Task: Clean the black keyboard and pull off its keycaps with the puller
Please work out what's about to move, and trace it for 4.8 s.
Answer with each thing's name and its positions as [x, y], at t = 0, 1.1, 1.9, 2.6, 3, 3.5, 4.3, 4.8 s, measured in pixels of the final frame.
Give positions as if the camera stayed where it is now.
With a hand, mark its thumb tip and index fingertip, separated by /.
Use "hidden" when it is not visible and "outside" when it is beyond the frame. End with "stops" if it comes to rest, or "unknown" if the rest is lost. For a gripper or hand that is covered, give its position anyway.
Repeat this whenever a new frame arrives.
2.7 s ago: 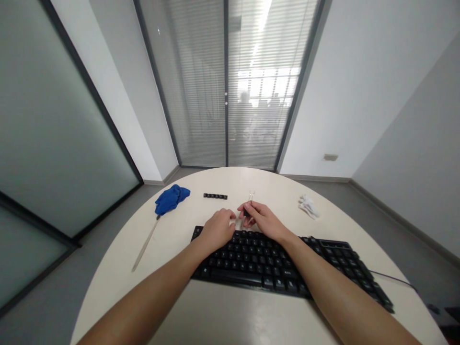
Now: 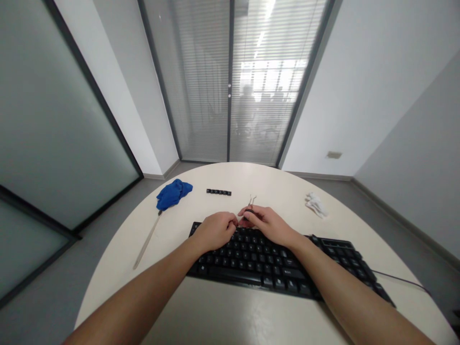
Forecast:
black keyboard: [278, 260] [278, 260] [278, 260] [278, 260] [278, 260] [278, 260] [275, 260] [262, 257]
wire keycap puller with black handle: [248, 212] [251, 212] [257, 205] [255, 207] [254, 208] [254, 209] [257, 206] [248, 210]
black keycap: hidden [239, 227] [239, 219] [235, 206] [235, 196] stops
left hand: [233, 223]/[237, 229] [243, 231]/[243, 224] [238, 223]/[240, 219] [235, 208]/[236, 206] [234, 196]/[236, 194] [234, 195]/[236, 193] [242, 226]/[241, 221] [229, 228]/[234, 229]
right hand: [244, 214]/[238, 218] [249, 208]/[242, 208] [255, 200]/[251, 199] [253, 200]/[249, 199] [252, 201]/[248, 201] [251, 201]/[247, 201] [254, 197]/[250, 203] [243, 209]/[238, 213]

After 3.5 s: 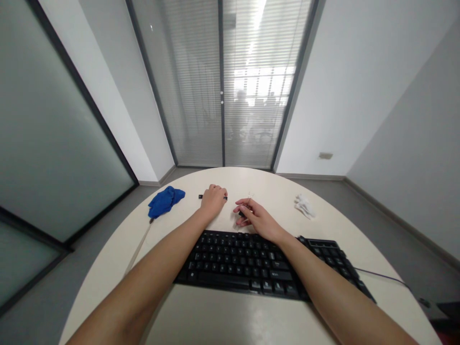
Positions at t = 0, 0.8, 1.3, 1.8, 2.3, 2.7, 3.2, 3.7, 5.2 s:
black keyboard: [265, 265] [264, 263] [252, 260] stops
wire keycap puller with black handle: [243, 213] [245, 210] [235, 215] [232, 219] [236, 216] [239, 216] [238, 216] [239, 215] [243, 213]
black keycap: hidden hidden hidden hidden hidden hidden [230, 231] [231, 233] [233, 210]
left hand: [226, 200]/[227, 197] [232, 230]/[231, 225] [219, 233]/[224, 233] [219, 233]/[227, 233] [226, 234]/[229, 234] [228, 234]/[228, 234] [230, 235]/[230, 230] [231, 236]/[235, 232] [232, 212]/[234, 210]
right hand: [239, 206]/[237, 205] [241, 201]/[239, 208] [230, 214]/[226, 218] [227, 226]/[221, 227] [233, 217]/[229, 222] [235, 213]/[232, 216] [236, 213]/[230, 213] [236, 213]/[231, 207] [238, 206]/[237, 208]

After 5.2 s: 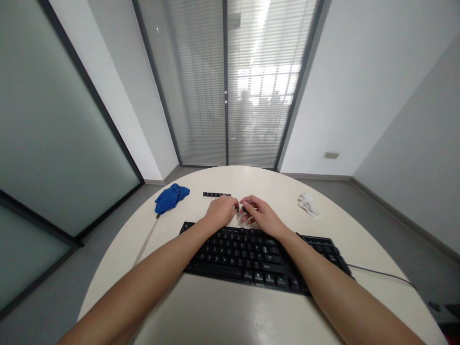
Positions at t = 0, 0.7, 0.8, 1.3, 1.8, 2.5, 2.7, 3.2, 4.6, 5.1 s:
black keycap: [236, 207] [234, 196] stops
left hand: [235, 209]/[237, 207] [233, 198]/[234, 195] [232, 198]/[234, 194] [230, 200]/[233, 193] [231, 221]/[235, 225] [230, 220]/[235, 223] [231, 221]/[235, 223] [231, 225]/[236, 227] [237, 230]/[239, 226] [239, 229]/[240, 223]
right hand: [242, 202]/[241, 205] [242, 202]/[240, 205] [242, 202]/[240, 205] [244, 200]/[241, 204] [239, 207]/[238, 212] [238, 221]/[235, 222] [240, 218]/[238, 220] [239, 218]/[238, 221] [238, 216]/[239, 220] [240, 213]/[239, 209]

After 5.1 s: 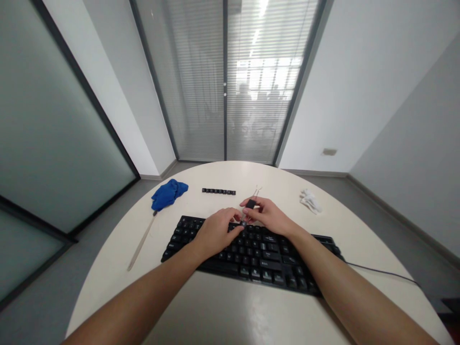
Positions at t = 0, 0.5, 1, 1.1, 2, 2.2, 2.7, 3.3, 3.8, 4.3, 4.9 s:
black keyboard: [250, 253] [250, 253] [250, 253] [250, 253] [250, 253] [250, 253] [250, 253] [250, 253] [245, 255] [241, 253] [240, 254]
wire keycap puller with black handle: [251, 203] [254, 200] [256, 203] [256, 204] [257, 202] [258, 203] [258, 202] [259, 201] [254, 210] [255, 209] [249, 213]
black keycap: [243, 223] [243, 222] [235, 216] [235, 215] [242, 194] stops
left hand: [242, 227]/[242, 220] [242, 226]/[244, 222] [234, 218]/[235, 215] [234, 218]/[236, 215] [240, 195]/[242, 193] [240, 195]/[242, 191] [238, 194]/[239, 191] [246, 219]/[245, 212] [234, 224]/[236, 224] [232, 223]/[238, 225] [230, 221]/[236, 224]
right hand: [243, 210]/[242, 206] [245, 204]/[244, 202] [251, 193]/[248, 202] [251, 193]/[248, 202] [253, 191]/[249, 201] [253, 191]/[250, 201] [253, 191]/[249, 201] [255, 190]/[250, 201] [248, 203]/[246, 213] [251, 203]/[248, 211] [241, 217]/[237, 220]

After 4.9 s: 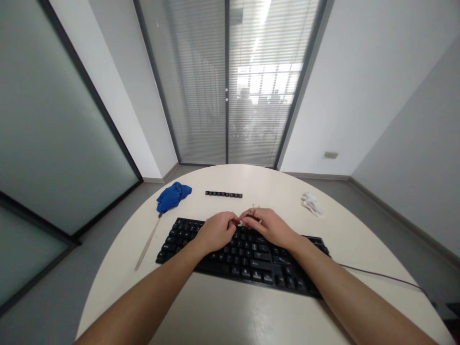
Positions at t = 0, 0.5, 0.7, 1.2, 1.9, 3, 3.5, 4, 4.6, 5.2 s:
wire keycap puller with black handle: [252, 215] [252, 211] [252, 209] [254, 209] [258, 205] [265, 201] [265, 202] [264, 201] [255, 208] [253, 211]
black keycap: hidden hidden [243, 224] [244, 227] [242, 223] [248, 197] stops
left hand: [232, 223]/[238, 226] [238, 227]/[241, 226] [243, 229]/[242, 226] [244, 231]/[248, 226] [242, 227]/[245, 225] [248, 200]/[249, 198] [245, 198]/[245, 195] [243, 199]/[246, 194] [239, 220]/[241, 221] [239, 221]/[243, 224]
right hand: [243, 218]/[239, 222] [247, 209]/[246, 216] [249, 207]/[244, 210] [250, 208]/[245, 207] [254, 200]/[252, 204] [262, 196]/[258, 202] [261, 196]/[258, 202] [260, 196]/[256, 202] [249, 210]/[246, 215] [247, 214]/[244, 219]

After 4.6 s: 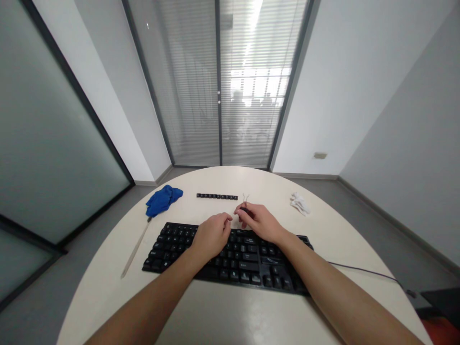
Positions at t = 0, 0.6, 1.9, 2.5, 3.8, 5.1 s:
wire keycap puller with black handle: [244, 209] [241, 212] [249, 208] [248, 210] [249, 209] [263, 200]
black keycap: hidden hidden [239, 227] [241, 227] [241, 228] [245, 210]
left hand: [229, 221]/[232, 222] [229, 223]/[233, 226] [240, 230]/[237, 228] [241, 232]/[242, 225] [243, 231]/[244, 226] [246, 213]/[246, 210]
right hand: [238, 211]/[235, 216] [236, 216]/[233, 220] [241, 210]/[240, 215] [242, 208]/[238, 206] [243, 207]/[240, 208] [260, 192]/[256, 198]

